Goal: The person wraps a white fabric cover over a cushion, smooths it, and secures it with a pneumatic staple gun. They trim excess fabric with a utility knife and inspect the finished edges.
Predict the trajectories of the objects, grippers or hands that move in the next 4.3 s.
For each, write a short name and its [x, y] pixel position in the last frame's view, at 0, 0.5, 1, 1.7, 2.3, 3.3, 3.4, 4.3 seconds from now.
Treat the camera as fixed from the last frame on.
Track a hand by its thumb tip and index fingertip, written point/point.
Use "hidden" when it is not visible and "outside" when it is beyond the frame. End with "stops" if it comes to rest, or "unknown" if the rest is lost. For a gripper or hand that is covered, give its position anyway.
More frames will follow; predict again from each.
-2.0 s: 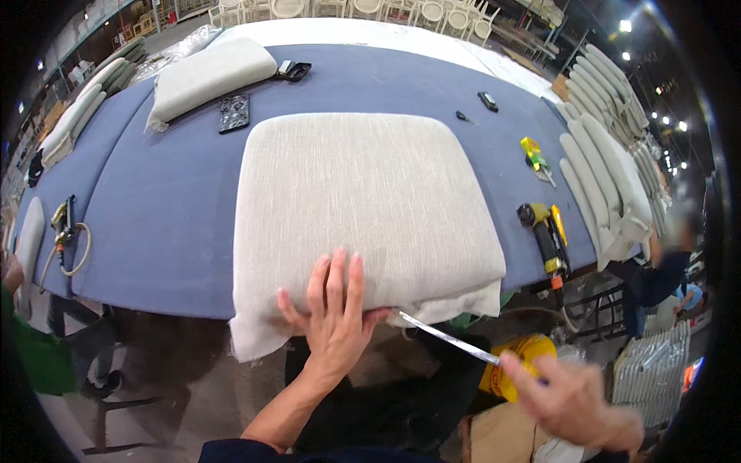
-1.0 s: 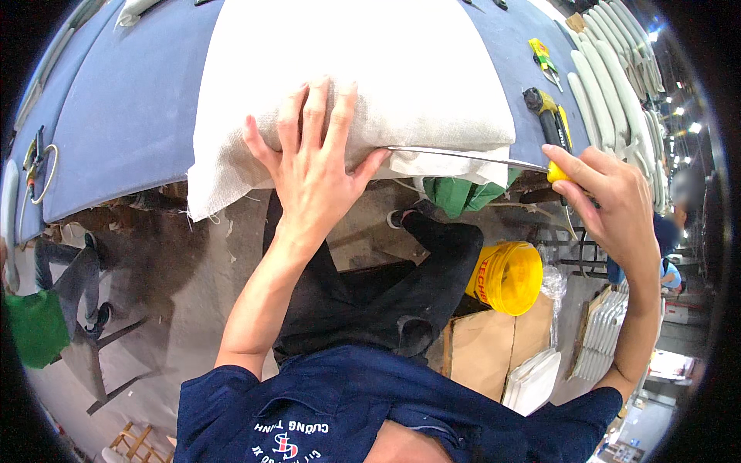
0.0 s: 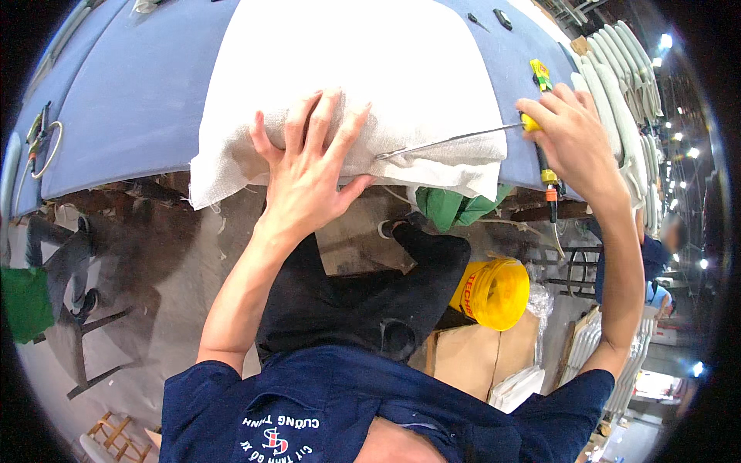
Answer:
white fabric-covered cushion: [353, 81] [370, 73] [415, 98] [427, 102] [434, 106] [432, 101] [432, 99] [419, 101]
long screwdriver with yellow-blue handle: [504, 127] [518, 84] [508, 106] [508, 106] [508, 106] hidden hidden hidden
yellow and black pneumatic staple gun: [545, 166] [545, 166] [535, 131] [470, 220] [420, 212] [412, 218] [406, 220] [400, 227]
left hand: [365, 181]/[365, 109] [337, 172]/[373, 142] [401, 212]/[412, 219] [421, 146]/[457, 122] [392, 159]/[456, 128] [374, 149]/[444, 134] [371, 148]/[444, 133] [351, 149]/[421, 124]
right hand: [534, 130]/[525, 108] [510, 88]/[513, 77] [522, 139]/[542, 130] [440, 219]/[459, 202] [394, 217]/[408, 196] [382, 223]/[395, 207] [379, 225]/[389, 206] [365, 229]/[378, 206]

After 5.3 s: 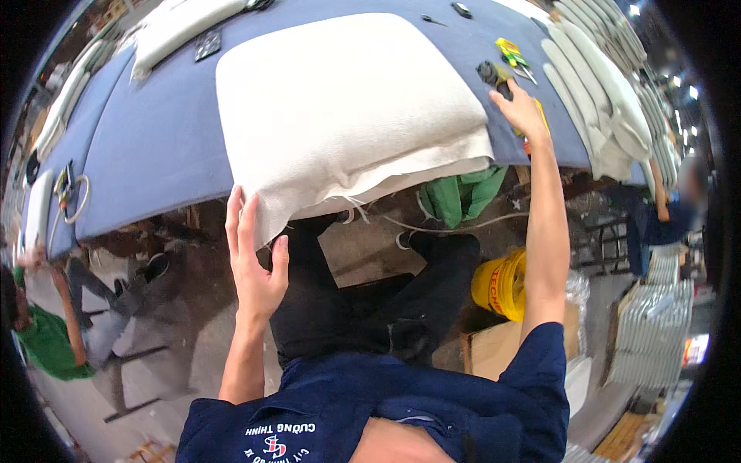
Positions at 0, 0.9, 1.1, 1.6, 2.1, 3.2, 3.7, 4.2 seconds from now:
white fabric-covered cushion: [347, 104] [318, 96] [299, 105] [298, 107] [313, 104] [328, 118] [334, 105] [336, 119]
yellow and black pneumatic staple gun: [505, 88] [491, 100] [491, 100] [491, 100] [491, 100] [491, 100] [491, 100] [505, 90]
left hand: [280, 238]/[253, 193] [323, 216]/[324, 219] [333, 222]/[326, 230] [354, 225]/[345, 218] [313, 194]/[307, 132] [307, 210]/[319, 153] [301, 215]/[314, 164] [325, 194]/[333, 146]
right hand: [492, 91]/[504, 84] [384, 99]/[386, 75] [374, 191]/[376, 194] [326, 197]/[338, 184] [338, 203]/[333, 168] [331, 209]/[329, 195] [324, 214]/[324, 199] [493, 90]/[504, 80]

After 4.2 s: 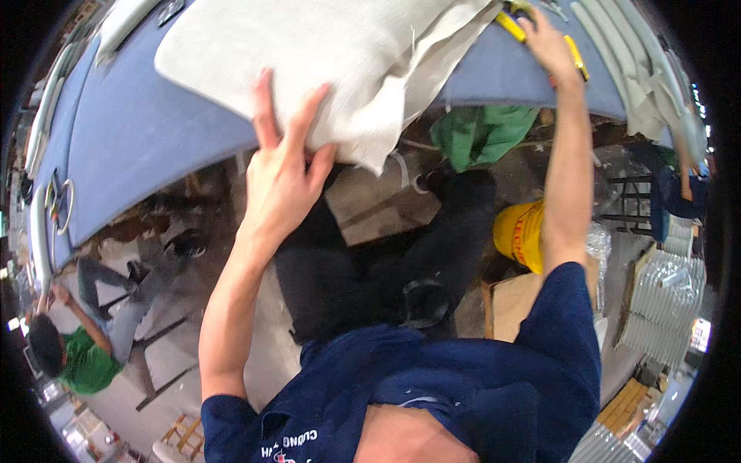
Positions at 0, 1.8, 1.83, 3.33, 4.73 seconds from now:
white fabric-covered cushion: [324, 52] [313, 29] [308, 28] [301, 52] [304, 38]
yellow and black pneumatic staple gun: [533, 21] [544, 40] [542, 39] [529, 36] [377, 177]
left hand: [322, 146]/[324, 86] [333, 139]/[288, 84] [330, 140]/[286, 81] [329, 155]/[302, 95] [301, 152]/[295, 98]
right hand: [520, 20]/[531, 10] [536, 49]/[551, 34] [536, 47]/[551, 32] [497, 68]/[504, 48] [363, 204]/[364, 171]

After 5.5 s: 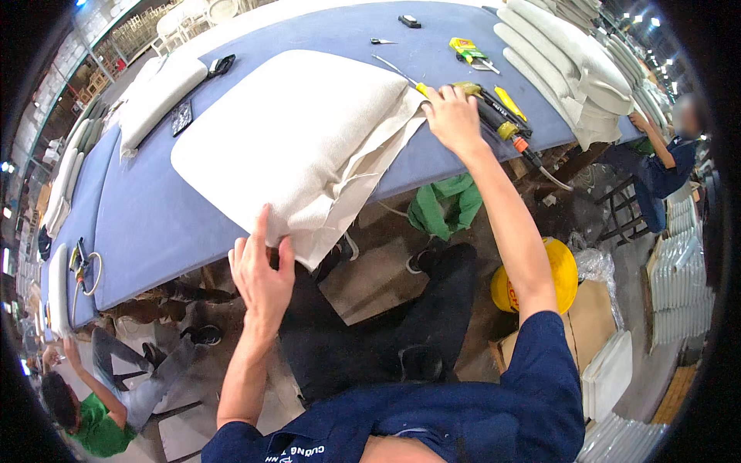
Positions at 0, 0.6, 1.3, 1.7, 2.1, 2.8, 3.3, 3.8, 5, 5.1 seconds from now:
white fabric-covered cushion: [295, 145] [276, 156] [264, 161] [261, 160] [261, 159] [263, 154] [257, 152] [255, 156] [290, 150] [282, 156]
long screwdriver with yellow-blue handle: [418, 86] [484, 133] [383, 184] [381, 182] [377, 185] [329, 108] [344, 104] [341, 110] [453, 81] [435, 115]
left hand: [282, 244]/[263, 206] [172, 249]/[160, 231] [270, 210]/[241, 168] [272, 210]/[240, 170] [266, 212]/[238, 172] [268, 208]/[243, 170] [268, 209]/[243, 170] [263, 215]/[245, 176] [292, 239]/[249, 200] [290, 236]/[244, 195]
right hand: [431, 106]/[435, 94] [508, 159]/[501, 138] [431, 190]/[403, 165] [417, 185]/[402, 165] [413, 185]/[397, 165] [347, 92]/[334, 75] [358, 85]/[351, 71] [352, 93]/[342, 85] [458, 95]/[460, 86] [414, 134]/[413, 134]

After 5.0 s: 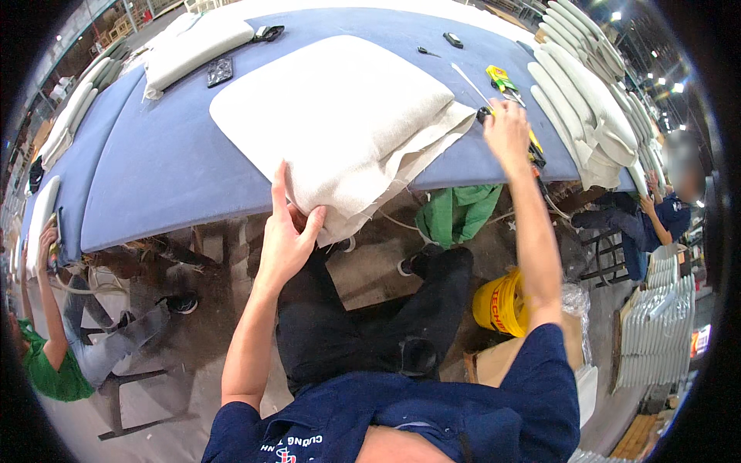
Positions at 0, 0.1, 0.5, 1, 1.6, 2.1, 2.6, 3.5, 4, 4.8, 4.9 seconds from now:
white fabric-covered cushion: [338, 125] [332, 128] [335, 131] [339, 148] [333, 143] [333, 146] [333, 155] [324, 158] [322, 158] [332, 142] [337, 139]
long screwdriver with yellow-blue handle: [486, 102] [468, 128] stops
yellow and black pneumatic staple gun: [530, 145] [530, 145] [530, 145] [530, 145] [530, 145] [530, 145] [530, 145] [530, 145] [530, 145] [530, 145] [490, 123]
left hand: [320, 210]/[283, 164] [320, 206]/[282, 157] [335, 217]/[305, 162] [328, 230]/[306, 179] [324, 235]/[319, 208] [310, 244]/[310, 223] [324, 232]/[290, 181] [318, 214]/[280, 170] [315, 242]/[293, 181] [322, 223]/[313, 174] [324, 220]/[318, 170]
right hand: [489, 115]/[491, 108] [448, 139]/[446, 139] [375, 213]/[364, 212] [346, 225]/[339, 224] [335, 221]/[334, 214] [342, 221]/[331, 220] [338, 226]/[329, 218] [330, 228]/[320, 224] [318, 237]/[308, 239] [495, 151]/[503, 134] [507, 145]/[516, 124]

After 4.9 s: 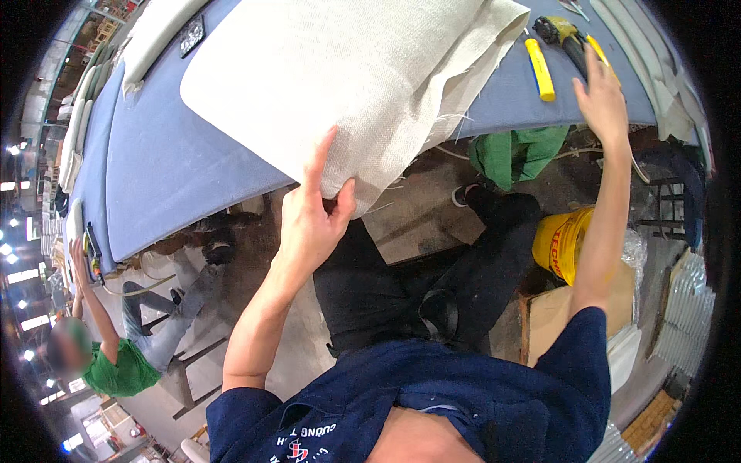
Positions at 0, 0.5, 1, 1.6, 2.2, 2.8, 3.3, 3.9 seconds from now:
white fabric-covered cushion: [338, 79] [335, 78] [332, 86] [341, 63] [357, 54] [340, 86] [343, 84] [341, 94]
yellow and black pneumatic staple gun: [573, 49] [615, 127] [402, 237] [572, 114] [600, 81] [600, 81] [600, 81] hidden
left hand: [343, 187]/[320, 128] [344, 188]/[318, 128] [318, 202]/[312, 131] [314, 196]/[296, 129] [320, 190]/[352, 116] [317, 194]/[347, 186] [324, 164]/[319, 107] [304, 145]/[276, 87]
right hand: [578, 70]/[588, 45] [584, 141]/[572, 124] [383, 258]/[379, 230] [544, 137]/[562, 103] [376, 176]/[369, 178] [345, 195]/[330, 210] [343, 196]/[330, 208] [340, 191]/[332, 205]

